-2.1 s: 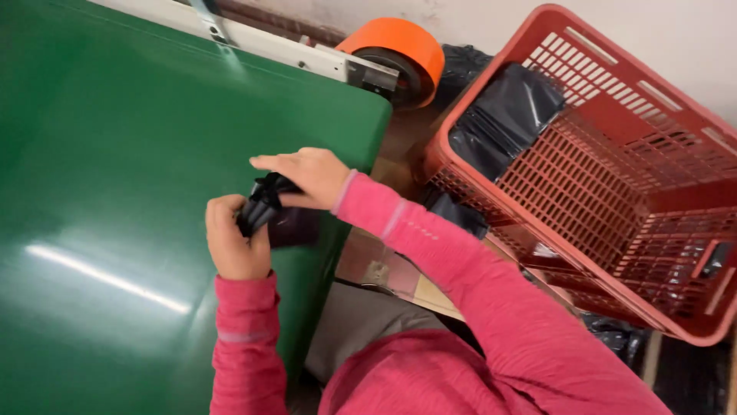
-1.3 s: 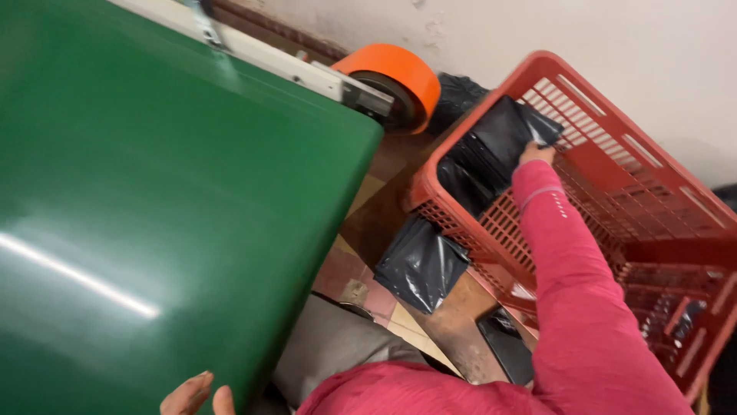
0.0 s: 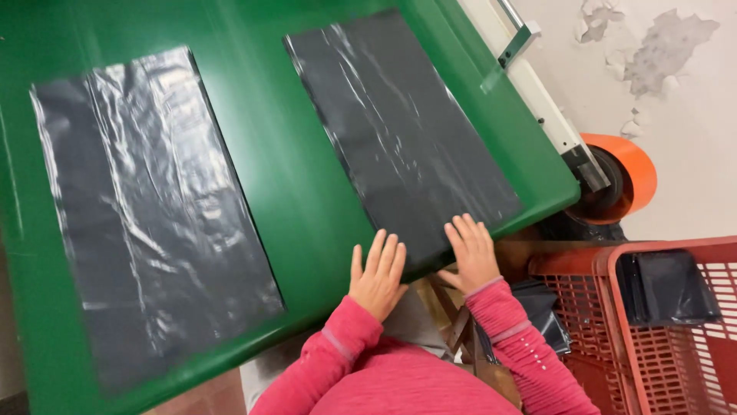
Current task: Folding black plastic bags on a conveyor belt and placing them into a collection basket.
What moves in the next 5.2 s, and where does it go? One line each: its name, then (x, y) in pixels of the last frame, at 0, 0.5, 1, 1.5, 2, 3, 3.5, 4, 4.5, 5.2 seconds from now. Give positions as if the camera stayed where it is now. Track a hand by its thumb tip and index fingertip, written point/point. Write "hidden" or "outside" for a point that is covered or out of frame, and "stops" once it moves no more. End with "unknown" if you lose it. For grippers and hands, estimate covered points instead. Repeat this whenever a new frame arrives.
black plastic bag: (401, 138) (411, 169) (394, 166) (390, 148) (394, 170) (420, 206) (416, 219) stops
black plastic bag: (152, 219) (152, 219) (152, 219) (152, 219) (152, 219) (152, 219) (152, 219) (160, 253) (199, 260) (215, 238)
left hand: (399, 282)/(401, 244) (383, 254)/(383, 242) (322, 133)/(313, 132) (374, 144)/(364, 128) (294, 172)/(323, 171) (390, 180)/(382, 190) (319, 294)/(287, 250) outside/(127, 395) (59, 407)/(45, 395) (69, 208)/(43, 200)
right hand: (442, 271)/(448, 224) (512, 224)/(508, 207) (423, 120)/(426, 112) (409, 107)/(404, 96) (445, 193)/(441, 189) (437, 229)/(431, 211) (375, 286)/(384, 261) (242, 375)/(203, 361) (284, 294)/(280, 283) (196, 172)/(192, 152)

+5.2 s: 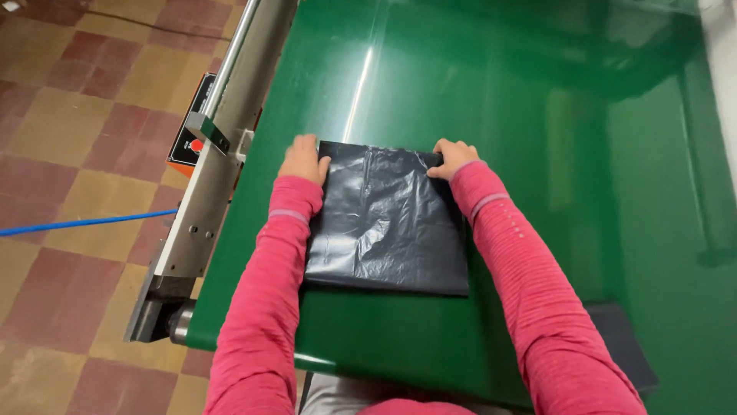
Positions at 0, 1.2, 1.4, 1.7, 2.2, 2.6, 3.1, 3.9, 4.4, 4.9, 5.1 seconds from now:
black plastic bag: (387, 219) (407, 269) (415, 277) (430, 261) (447, 277) (684, 377) (651, 368) outside outside outside outside
left hand: (330, 159)/(317, 142) (368, 327)/(359, 321) (389, 271)/(394, 296) (417, 260)/(395, 256) (463, 309)/(453, 305) (707, 362)/(689, 339) (685, 371)/(682, 340) outside outside outside outside
right hand: (430, 171)/(435, 151) (386, 344)/(383, 323) (416, 341)/(413, 325) (462, 297)/(456, 286) (480, 311)/(494, 299) outside outside outside outside outside outside

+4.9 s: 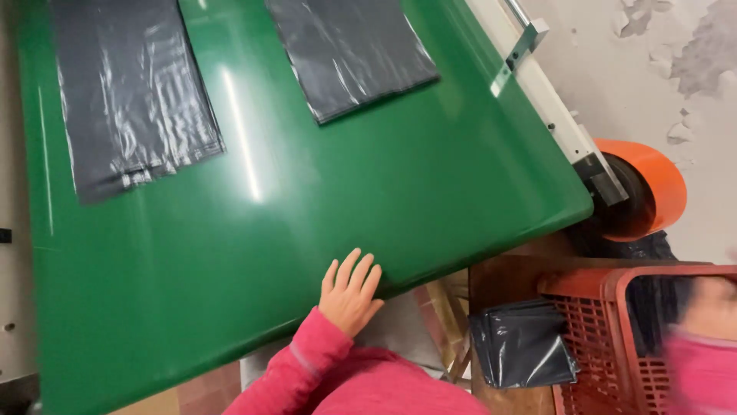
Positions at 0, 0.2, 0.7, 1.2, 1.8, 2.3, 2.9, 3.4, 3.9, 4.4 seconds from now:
black plastic bag: (351, 52) (351, 52) (363, 175) (354, 159) (360, 148) (353, 156) (372, 171) (393, 190) (385, 206) (385, 206)
black plastic bag: (136, 92) (136, 92) (136, 92) (136, 92) (136, 92) (136, 92) (136, 92) (136, 92) (136, 92) outside
left hand: (381, 300)/(378, 267) (383, 306)/(378, 260) (371, 305)/(372, 292) (271, 119)/(275, 124) (302, 116)/(290, 99) (257, 153)/(302, 152) (336, 225)/(335, 219) (365, 177)/(359, 181) (212, 310)/(170, 276) (137, 400)/(127, 380)
right hand: (658, 291)/(705, 258) (449, 306)/(457, 249) (479, 284)/(469, 252) (411, 112)/(416, 99) (388, 102)/(392, 83) (412, 161)/(405, 155) (356, 226)/(344, 198) (416, 201)/(407, 190) (289, 311)/(289, 267) (203, 376)/(171, 365)

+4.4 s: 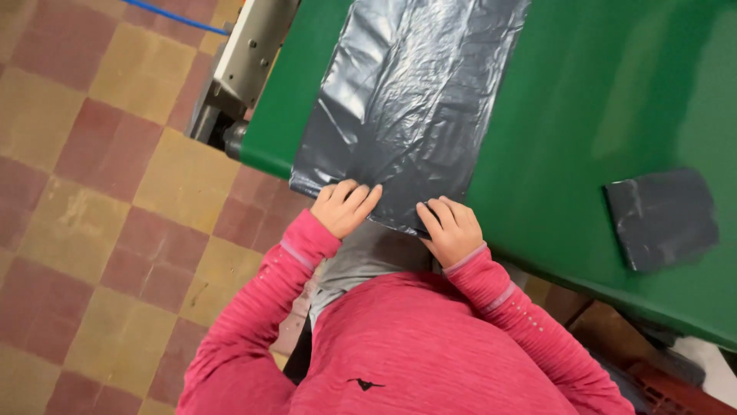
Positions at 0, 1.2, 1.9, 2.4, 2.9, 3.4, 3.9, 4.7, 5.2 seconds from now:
black plastic bag: (412, 104) (433, 119) (437, 128) (472, 161) (490, 161) (690, 223) (669, 230) outside outside
left hand: (361, 205)/(376, 185) (422, 12)/outside (398, 101)/(389, 61) (461, 169)/(457, 169) (508, 129)/(495, 112) (701, 189)/(687, 176) (683, 204)/(682, 171) (641, 294)/(679, 295) (584, 284)/(598, 273)
right hand: (422, 231)/(421, 204) (500, 57)/(512, 38) (494, 163)/(492, 155) (448, 207)/(445, 183) (515, 176)/(504, 166) (731, 249)/outside (691, 240)/outside outside outside

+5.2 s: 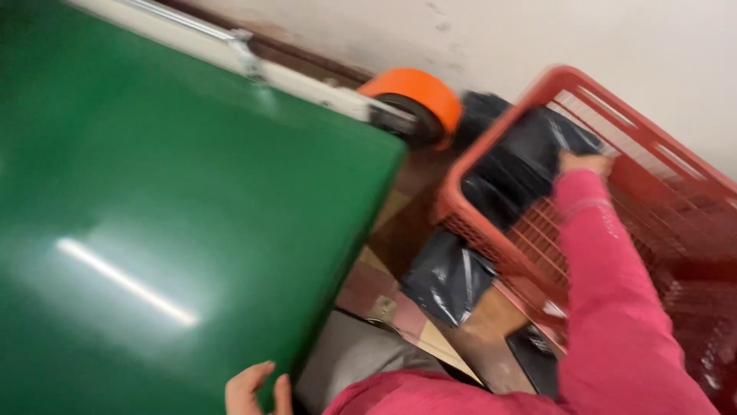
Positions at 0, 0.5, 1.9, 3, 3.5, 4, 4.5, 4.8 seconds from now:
black plastic bag: (544, 148) (504, 184) (504, 184) (504, 184) (504, 184) (504, 184) (504, 184) hidden
black plastic bag: hidden outside (185, 290) (201, 244) (207, 273) (235, 279) (255, 265) (258, 267)
left hand: (282, 373)/(266, 368) (263, 388)/(259, 408) (274, 392)/(266, 392) (215, 257)/(188, 240) (112, 347)/(159, 304) (249, 343)/(250, 337) (201, 299)/(195, 305) outside
right hand: (563, 149)/(614, 158) (312, 301)/(308, 283) (362, 266)/(341, 258) (205, 187)/(197, 175) (251, 244)/(239, 251) (256, 347)/(236, 345) (269, 262)/(259, 261) (225, 376)/(206, 349)

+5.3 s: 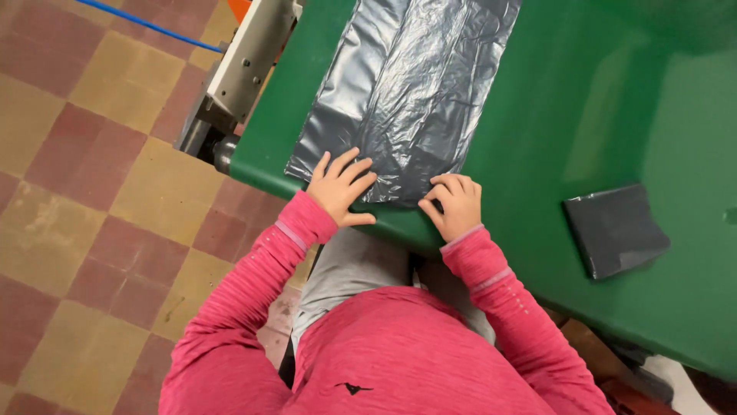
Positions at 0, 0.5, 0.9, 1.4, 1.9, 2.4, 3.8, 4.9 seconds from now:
black plastic bag: (403, 92) (416, 144) (443, 141) (440, 135) (431, 158) (444, 165) (616, 237) outside
left hand: (371, 224)/(373, 175) (319, 231)/(324, 228) (415, 57)/(408, 44) (448, 65)/(437, 39) (371, 84)/(396, 93) (403, 189)/(406, 186) (670, 220)/(654, 205) (708, 369)/outside
right hand: (420, 208)/(427, 197) (458, 270)/(454, 257) (544, 127)/(554, 121) (506, 83)/(520, 65) (505, 181)/(508, 168) (459, 207)/(459, 177) (696, 266)/outside outside

